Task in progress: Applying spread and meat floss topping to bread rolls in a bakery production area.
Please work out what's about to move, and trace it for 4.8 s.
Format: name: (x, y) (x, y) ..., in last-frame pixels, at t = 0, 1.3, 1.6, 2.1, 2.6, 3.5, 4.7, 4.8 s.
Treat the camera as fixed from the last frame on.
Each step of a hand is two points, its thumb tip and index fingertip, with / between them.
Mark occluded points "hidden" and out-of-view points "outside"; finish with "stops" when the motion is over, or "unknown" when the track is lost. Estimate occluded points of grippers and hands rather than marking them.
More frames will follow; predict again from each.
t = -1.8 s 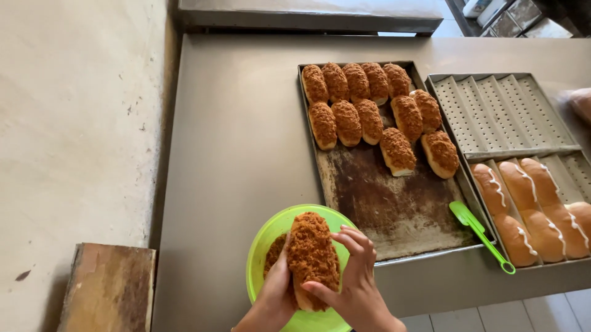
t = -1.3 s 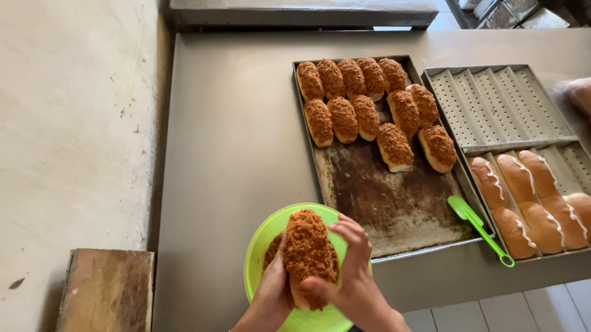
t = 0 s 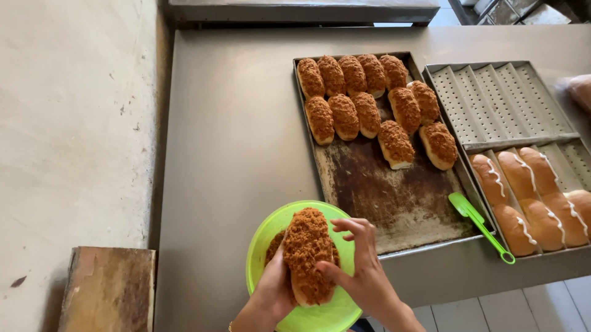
right hand: (316, 263)/(333, 222) (297, 246)/(296, 247) (318, 273)/(310, 265) (335, 276)/(329, 256) (347, 266)/(343, 255) (327, 268)/(326, 249) (329, 264)/(325, 249) (327, 261)/(327, 253)

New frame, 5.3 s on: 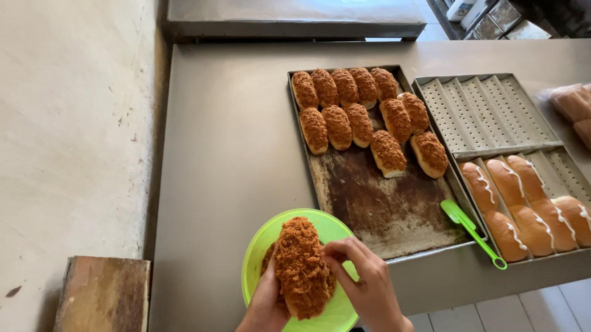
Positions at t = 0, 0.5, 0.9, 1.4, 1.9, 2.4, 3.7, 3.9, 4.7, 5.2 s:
bread roll topped with meat floss: (302, 267) (302, 267) (307, 264) (309, 262) (310, 260) (309, 263) (300, 257) (302, 261) (308, 271) (310, 276)
left hand: (274, 252)/(295, 244) (277, 250)/(300, 244) (281, 248)/(306, 244) (281, 244)/(308, 243) (282, 243)/(309, 241) (277, 248)/(306, 241) (256, 245)/(286, 218) (259, 248)/(289, 221) (260, 254)/(301, 226) (264, 250)/(311, 232)
right hand: (325, 263)/(322, 250) (320, 278)/(314, 272) (320, 273)/(332, 243) (309, 285)/(328, 238) (301, 302)/(334, 245) (330, 301)/(354, 250) (364, 260)/(355, 250) (306, 275)/(297, 266) (299, 238)/(302, 235) (292, 250)/(291, 213)

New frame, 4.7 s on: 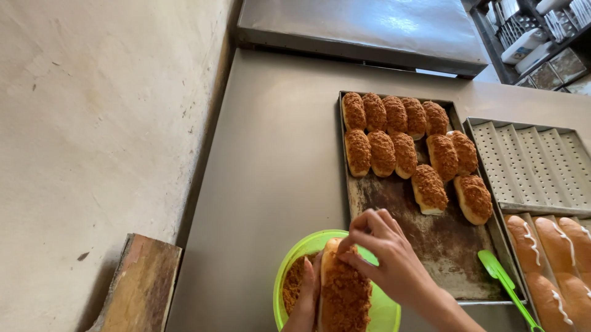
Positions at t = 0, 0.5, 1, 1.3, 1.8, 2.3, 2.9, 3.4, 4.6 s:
bread roll topped with meat floss: (344, 290) (345, 295) (347, 297) (348, 300) (347, 302) (344, 299) (342, 296) (339, 288) (337, 289)
left hand: (300, 263)/(342, 244) (303, 260)/(350, 251) (311, 247)/(359, 251) (313, 246)/(364, 261) (314, 244)/(365, 260) (311, 235)/(364, 260) (310, 227)/(364, 257) (311, 221)/(359, 259) (307, 234)/(353, 261)
right hand: (341, 255)/(344, 253) (332, 266)/(334, 228) (331, 264)/(324, 224) (332, 267)/(330, 255) (340, 282)/(341, 280) (340, 284)/(326, 258) (336, 287)/(330, 240) (334, 297)/(331, 252) (339, 324)/(362, 253)

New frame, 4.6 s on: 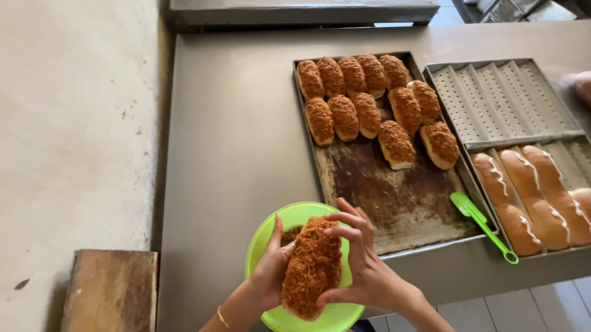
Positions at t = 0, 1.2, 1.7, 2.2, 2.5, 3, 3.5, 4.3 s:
left hand: (274, 218)/(325, 236) (262, 223)/(315, 225) (263, 226)/(316, 227) (262, 233)/(311, 224) (263, 232)/(312, 223) (262, 236)/(311, 219) (266, 239)/(317, 222) (269, 227)/(323, 229)
right hand: (313, 303)/(326, 229) (312, 268)/(335, 219) (318, 262)/(344, 210) (317, 277)/(345, 217) (336, 244)/(350, 212) (333, 249)/(327, 239) (314, 247)/(319, 235) (307, 244)/(317, 196)

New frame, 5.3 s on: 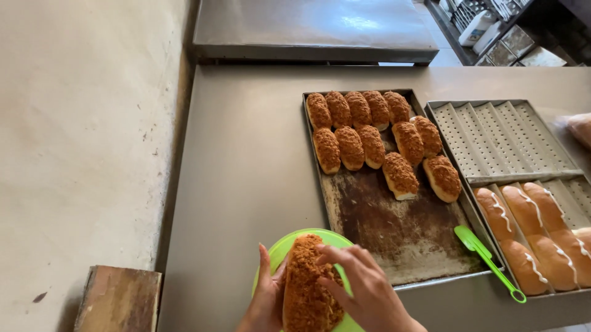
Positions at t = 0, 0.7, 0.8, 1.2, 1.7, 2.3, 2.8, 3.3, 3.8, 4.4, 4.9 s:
bread roll topped with meat floss: (309, 287) (305, 284) (305, 283) (307, 283) (309, 286) (309, 288) (312, 290) (311, 283) (313, 283) (306, 271) (325, 282)
left hand: (258, 249)/(309, 242) (256, 248)/(306, 241) (255, 247)/(307, 240) (258, 247)/(311, 240) (260, 251)/(312, 245) (264, 248)/(314, 244) (266, 250)/(315, 247) (264, 249)/(312, 246) (264, 250)/(309, 244) (254, 279)/(283, 249) (306, 284)/(295, 264)
right hand: (323, 279)/(322, 248) (345, 286)/(347, 248) (343, 287)/(349, 255) (323, 291)/(312, 283) (322, 276)/(319, 270) (310, 291)/(329, 246) (312, 276)/(332, 231) (309, 308)/(323, 260) (311, 325)/(332, 270) (362, 280)/(348, 275) (386, 286)/(362, 286)

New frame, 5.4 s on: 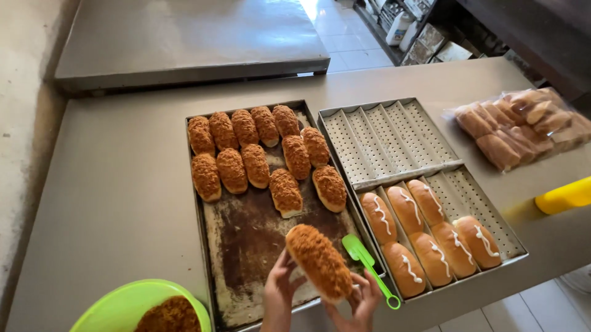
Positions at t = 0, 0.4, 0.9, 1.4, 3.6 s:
bread roll topped with meat floss: (319, 262) (331, 229) (327, 221) (311, 216) (311, 216)
green plastic bowl of meat floss: (140, 318) (140, 318) (140, 318) (140, 318) outside
left hand: (286, 269)/(294, 244) (303, 228)/(314, 215) (299, 224)/(311, 216) (281, 264)/(285, 245) outside
right hand: (324, 306)/(366, 274) (329, 261)/(365, 240) (323, 251)/(356, 229) (318, 252)/(348, 233) outside

